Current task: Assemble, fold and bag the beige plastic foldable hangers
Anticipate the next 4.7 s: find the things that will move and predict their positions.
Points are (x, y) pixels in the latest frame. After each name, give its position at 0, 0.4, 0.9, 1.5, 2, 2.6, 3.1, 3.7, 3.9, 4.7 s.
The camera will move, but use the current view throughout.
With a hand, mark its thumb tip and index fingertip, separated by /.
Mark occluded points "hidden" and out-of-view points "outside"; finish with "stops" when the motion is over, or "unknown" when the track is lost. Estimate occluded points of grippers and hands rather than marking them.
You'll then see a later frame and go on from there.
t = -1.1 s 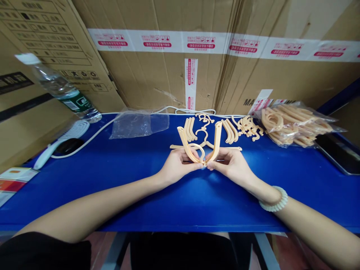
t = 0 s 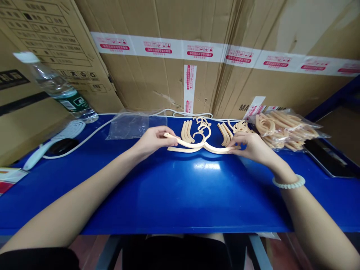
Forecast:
beige hanger arm with hook: (184, 143) (188, 155) (188, 153) stops
beige plastic hanger arm: (220, 150) (219, 157) (220, 155) (224, 158) stops
left hand: (179, 141)/(175, 137) (178, 155)/(176, 152) (180, 151)/(180, 148) (193, 178)/(199, 166) (197, 183)/(206, 173) (200, 177)/(206, 171) (198, 177)/(206, 173) (196, 176)/(205, 172) (197, 174)/(205, 171) (182, 144)/(185, 138)
right hand: (227, 150)/(228, 150) (226, 159)/(224, 152) (227, 156)/(229, 153) (189, 191)/(192, 190) (185, 195)/(195, 192) (192, 185)/(191, 187) (198, 189)/(194, 189) (194, 191)/(193, 187) (195, 188)/(193, 186) (206, 173)/(210, 177)

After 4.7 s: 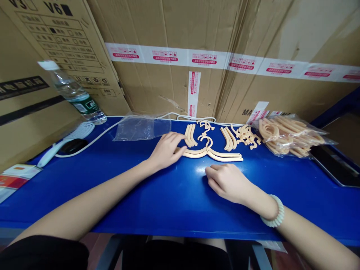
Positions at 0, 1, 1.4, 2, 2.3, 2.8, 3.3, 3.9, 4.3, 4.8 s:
beige plastic hanger arm: (187, 134) (181, 136) (179, 135) (198, 150) (205, 154) (185, 156) (185, 158) (188, 162) (185, 155) (184, 150)
beige plastic hanger hook: (208, 125) (208, 125) (209, 126) (224, 151) (228, 155) (210, 153) (208, 154) (210, 155) (212, 155) (203, 148)
left hand: (185, 147)/(188, 141) (177, 139)/(186, 143) (178, 142)/(184, 145) (197, 155)/(200, 157) (199, 162)/(200, 146) (196, 160)/(189, 159) (198, 163)/(190, 162) (202, 170)/(194, 168) (198, 163)/(191, 157) (203, 165)/(196, 158)
right hand: (208, 176)/(212, 181) (216, 126)/(214, 126) (212, 129)/(213, 128) (214, 157)/(219, 152) (212, 161)/(216, 158) (207, 164)/(208, 165) (207, 166)/(207, 164) (206, 166)/(210, 164) (205, 166)/(210, 164) (224, 146)/(221, 144)

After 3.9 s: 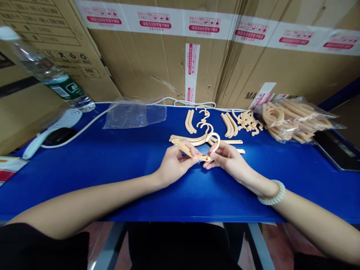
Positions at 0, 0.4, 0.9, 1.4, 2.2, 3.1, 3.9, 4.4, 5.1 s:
beige plastic hanger arm: (187, 150) (184, 142) (183, 136) (181, 135) (183, 136) (188, 140) (185, 135) (179, 128) (190, 150)
beige plastic hanger hook: (214, 142) (217, 141) (205, 133) (203, 131) (199, 136) (198, 145) (203, 132) (205, 117) (209, 130)
beige plastic hanger arm: (227, 124) (227, 124) (227, 124) (230, 125) (231, 128) (226, 141) (234, 143) (224, 141) (224, 155)
left hand: (203, 158)/(194, 156) (198, 151)/(191, 145) (204, 152)/(196, 146) (203, 152)/(195, 144) (205, 155)/(197, 146) (206, 164)/(201, 148) (204, 155)/(197, 147) (183, 129)/(180, 125) (183, 149)/(177, 148)
right hand: (207, 154)/(212, 152) (206, 153)/(211, 152) (227, 132)/(223, 130) (231, 125)/(226, 127) (218, 143)/(217, 139) (208, 160)/(210, 153) (213, 155)/(217, 151) (232, 144)/(232, 144) (236, 157)/(237, 157)

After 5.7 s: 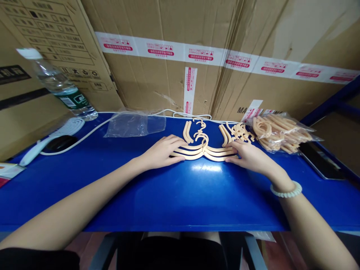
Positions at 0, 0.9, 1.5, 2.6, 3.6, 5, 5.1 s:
beige plastic hanger arm: (185, 133) (185, 133) (185, 133) (185, 133) (185, 133) (179, 132) (178, 132)
left hand: (185, 157)/(188, 147) (182, 147)/(182, 144) (175, 136)/(171, 148) (176, 136)/(176, 137) (175, 138)/(173, 138) (173, 139)/(183, 143) (173, 139)/(182, 142)
right hand: (227, 158)/(224, 148) (229, 144)/(229, 139) (233, 140)/(232, 137) (230, 143)/(230, 141) (231, 142)/(231, 139) (210, 126)/(205, 125) (206, 126)/(201, 125)

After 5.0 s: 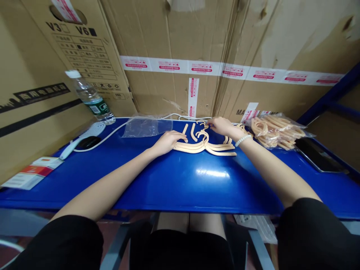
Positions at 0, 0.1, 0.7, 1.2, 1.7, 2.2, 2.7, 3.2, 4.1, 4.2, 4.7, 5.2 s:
beige plastic hanger arm: (184, 131) (184, 131) (180, 130) (183, 127) (187, 133) (185, 148) (184, 149) (184, 153) (186, 152) (187, 152) (186, 150) (185, 146)
beige plastic hanger hook: (205, 124) (205, 124) (202, 122) (206, 121) (207, 119) (209, 129) (212, 134) (205, 137) stops
left hand: (179, 138)/(188, 141) (179, 138)/(187, 141) (179, 137)/(182, 141) (183, 130)/(188, 128) (195, 143)/(189, 130) (201, 154)/(194, 152) (200, 155)/(193, 155) (200, 156)/(194, 157) (202, 159)/(195, 158) (203, 160)/(195, 159) (204, 158)/(196, 158) (203, 156)/(194, 148)
right hand: (212, 127)/(207, 127) (208, 127)/(204, 126) (208, 126)/(204, 128) (210, 123)/(208, 122) (209, 123)/(210, 122) (209, 147)/(213, 144) (206, 151)/(207, 149) (204, 154)/(205, 154) (202, 156)/(205, 155) (202, 156)/(205, 156) (202, 155)/(204, 155) (202, 151)/(201, 154)

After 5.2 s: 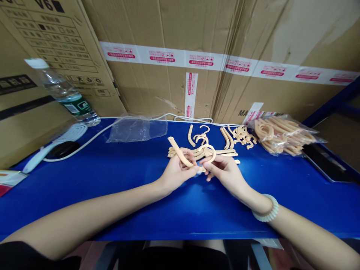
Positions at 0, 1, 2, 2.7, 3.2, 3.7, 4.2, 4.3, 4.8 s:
beige plastic hanger arm: (181, 155) (181, 153) (180, 152) (183, 153) (187, 155) (186, 151) (179, 138) (181, 139) (188, 163)
beige plastic hanger hook: (209, 154) (192, 151) (200, 147) (193, 154) (196, 159) (201, 152) (205, 128) (207, 130) (206, 146)
beige plastic hanger arm: (226, 138) (225, 135) (226, 131) (225, 150) (220, 152) (224, 151) (222, 149) (222, 151) (220, 166)
left hand: (203, 168)/(192, 157) (204, 167)/(194, 162) (202, 164)/(196, 161) (203, 168)/(195, 160) (205, 173)/(198, 164) (206, 169)/(197, 162) (180, 137)/(176, 134) (176, 137)/(174, 132) (177, 161)/(172, 160)
right hand: (201, 164)/(200, 165) (227, 145)/(222, 148) (237, 133)/(231, 135) (207, 164)/(207, 161) (204, 171)/(205, 169) (203, 169)/(206, 167) (230, 153)/(230, 149) (230, 155)/(232, 153) (231, 167)/(232, 165)

